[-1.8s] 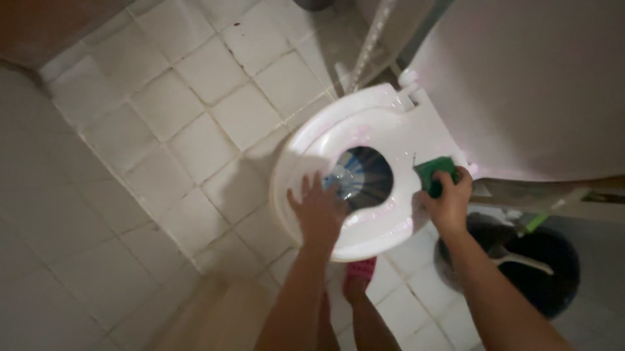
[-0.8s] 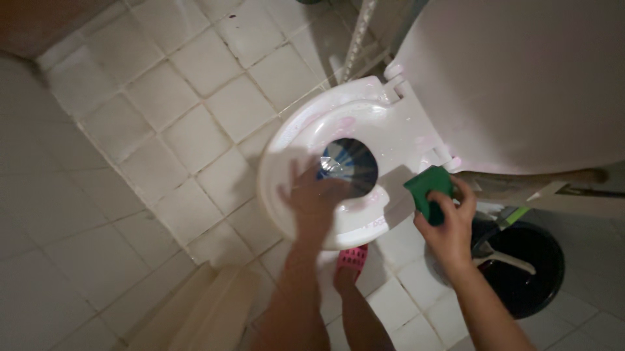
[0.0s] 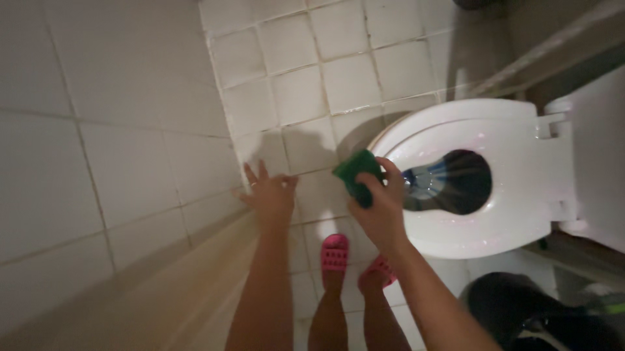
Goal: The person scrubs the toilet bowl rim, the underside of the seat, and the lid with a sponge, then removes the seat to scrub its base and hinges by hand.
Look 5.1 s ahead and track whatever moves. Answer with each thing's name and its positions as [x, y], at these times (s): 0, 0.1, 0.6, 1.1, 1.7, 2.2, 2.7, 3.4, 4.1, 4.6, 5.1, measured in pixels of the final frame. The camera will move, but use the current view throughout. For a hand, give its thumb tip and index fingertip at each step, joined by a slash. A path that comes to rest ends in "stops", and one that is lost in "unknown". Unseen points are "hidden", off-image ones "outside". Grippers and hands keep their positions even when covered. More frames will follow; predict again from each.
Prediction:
green sponge: [359, 175] [360, 173] [477, 186] [500, 191] [478, 170] [473, 139] [392, 153] [416, 127] [426, 144] [472, 226] [473, 199]
left hand: [297, 183]/[289, 180] [293, 189]/[279, 163] [351, 225]/[346, 188] [343, 213]/[347, 190] [348, 236]/[348, 190] [355, 231]/[356, 188] [363, 231]/[333, 184] [370, 223]/[330, 181] [366, 231]/[355, 179] [361, 231]/[355, 177] [355, 232]/[349, 180]
right hand: [356, 198]/[362, 178] [353, 197]/[360, 177] [472, 195]/[491, 173] [507, 195]/[516, 179] [459, 178]/[478, 164] [455, 150]/[454, 154] [403, 168]/[401, 163] [410, 146]/[407, 139] [433, 158]/[447, 151] [475, 221]/[460, 222] [461, 217]/[461, 216]

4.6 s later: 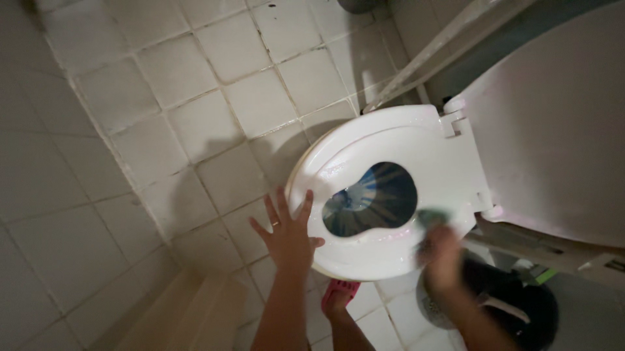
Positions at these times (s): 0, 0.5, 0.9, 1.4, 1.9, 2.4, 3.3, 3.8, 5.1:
green sponge: [432, 222] [430, 191] [448, 196] [450, 173] [463, 165] [467, 144] [458, 166] [450, 192] [431, 140]
left hand: [324, 245]/[309, 191] [319, 247]/[304, 194] [315, 249]/[303, 195] [309, 228]/[307, 198] [309, 254]/[299, 201] [304, 254]/[297, 200] [307, 244]/[300, 194] [306, 235]/[299, 193] [307, 209]/[303, 180]
right hand: [434, 218]/[421, 219] [422, 210]/[422, 209] [450, 207]/[451, 200] [450, 182]/[450, 170] [472, 170]/[461, 177] [474, 151]/[471, 157] [452, 177]/[458, 161] [446, 217]/[447, 196] [424, 165]/[426, 159]

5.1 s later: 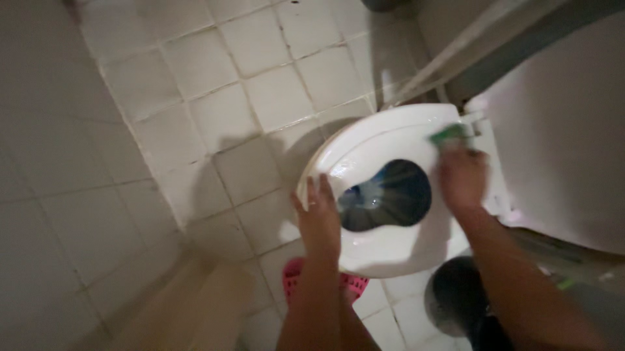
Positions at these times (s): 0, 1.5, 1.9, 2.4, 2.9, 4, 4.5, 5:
green sponge: [449, 139] [390, 250] [401, 233] [432, 241] [382, 238] [462, 199] [469, 157] outside
left hand: [324, 200]/[322, 171] [319, 215]/[309, 193] [337, 236]/[334, 205] [432, 287]/[430, 242] [367, 258]/[356, 224] [323, 249]/[318, 194] [324, 229]/[324, 184] [303, 215]/[305, 192]
right hand: [441, 163]/[444, 157] [399, 277]/[383, 256] [400, 255]/[406, 230] [456, 255]/[437, 227] [387, 263]/[386, 253] [444, 218]/[454, 196] [448, 180]/[461, 154] outside

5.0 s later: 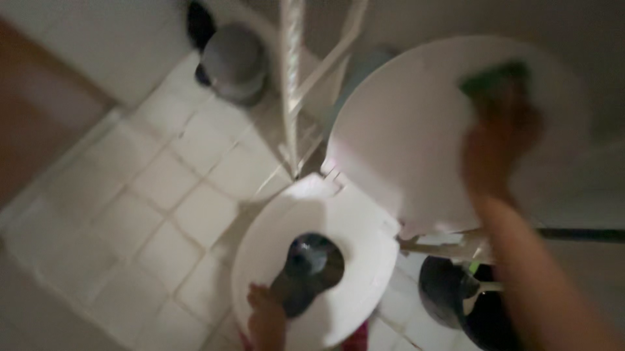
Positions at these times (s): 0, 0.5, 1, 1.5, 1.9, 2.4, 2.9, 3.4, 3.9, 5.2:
green sponge: [496, 83] [503, 57] [471, 40] [471, 75] [519, 43] [419, 112] [408, 133] [382, 177] [390, 183] [565, 27]
white toilet lid: [454, 132] [454, 132] [494, 123] [503, 129] [498, 129] [507, 129] [505, 137] [498, 128] [497, 124] [513, 136]
left hand: [268, 304]/[259, 283] [314, 273]/[309, 255] [432, 66]/[435, 5] [440, 34]/[444, 25] [420, 41]/[435, 34] [435, 32]/[439, 33] [430, 38]/[435, 38] [425, 34]/[433, 34] [424, 33]/[426, 36] [454, 28]/[459, 24]
right hand: [469, 133]/[477, 112] [491, 96]/[492, 82] [462, 89]/[470, 59] [461, 112]/[468, 92] [491, 99]/[509, 66] [388, 129]/[400, 123] [368, 146]/[378, 127] [385, 195]/[379, 171] [390, 206]/[387, 179] [527, 49]/[594, 24]

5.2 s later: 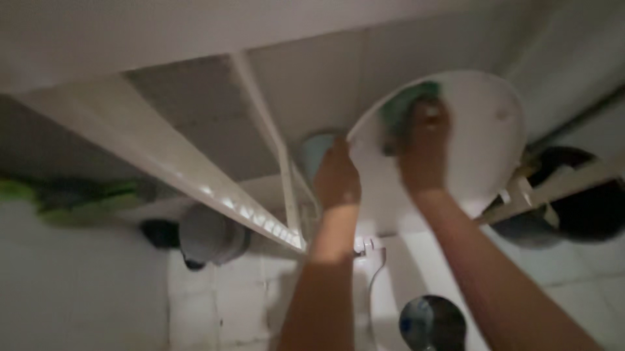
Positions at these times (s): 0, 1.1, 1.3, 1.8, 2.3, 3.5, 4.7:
green sponge: [407, 110] [464, 120] [411, 108] [438, 103] [472, 156] [485, 177] hidden
white toilet lid: [435, 156] [397, 185] [407, 195] [401, 192] [407, 200] [408, 209] [407, 212]
left hand: [341, 147]/[341, 139] [381, 110]/[373, 108] [382, 119]/[377, 115] [378, 114]/[371, 113] [393, 132]/[382, 131] [400, 136]/[384, 135] [396, 143]/[384, 138]
right hand: [398, 132]/[422, 102] [456, 133]/[468, 110] [415, 131]/[417, 120] [427, 124]/[434, 110] [468, 163]/[486, 151] [480, 186]/[497, 175] [405, 254]/[399, 249]

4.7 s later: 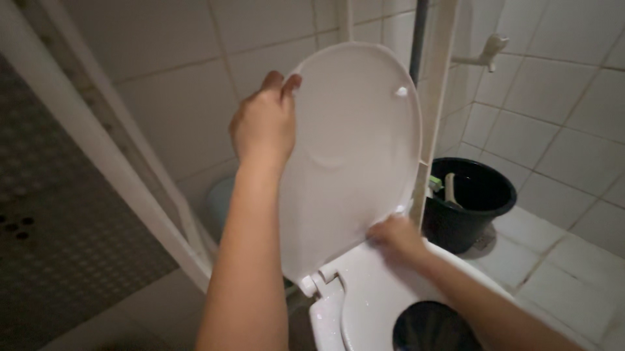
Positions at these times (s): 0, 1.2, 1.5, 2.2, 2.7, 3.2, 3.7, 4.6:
green sponge: hidden [320, 192] [352, 122] [357, 62] [372, 75] [359, 75] [391, 156] [390, 161]
white toilet lid: [347, 158] [343, 147] [336, 149] [334, 153] [331, 155] [327, 157] [327, 162] [328, 164]
left hand: [293, 79]/[282, 89] [267, 93]/[262, 91] [262, 95]/[258, 89] [265, 93]/[256, 96] [267, 97]/[258, 100] [261, 102]/[254, 109] [264, 100]/[254, 103] [264, 104]/[255, 112]
right hand: [378, 245]/[370, 244] [338, 190]/[335, 183] [350, 131]/[349, 120] [359, 61]/[361, 47] [370, 76]/[381, 60] [361, 78]/[361, 66] [391, 165]/[391, 141] [398, 166]/[392, 150]

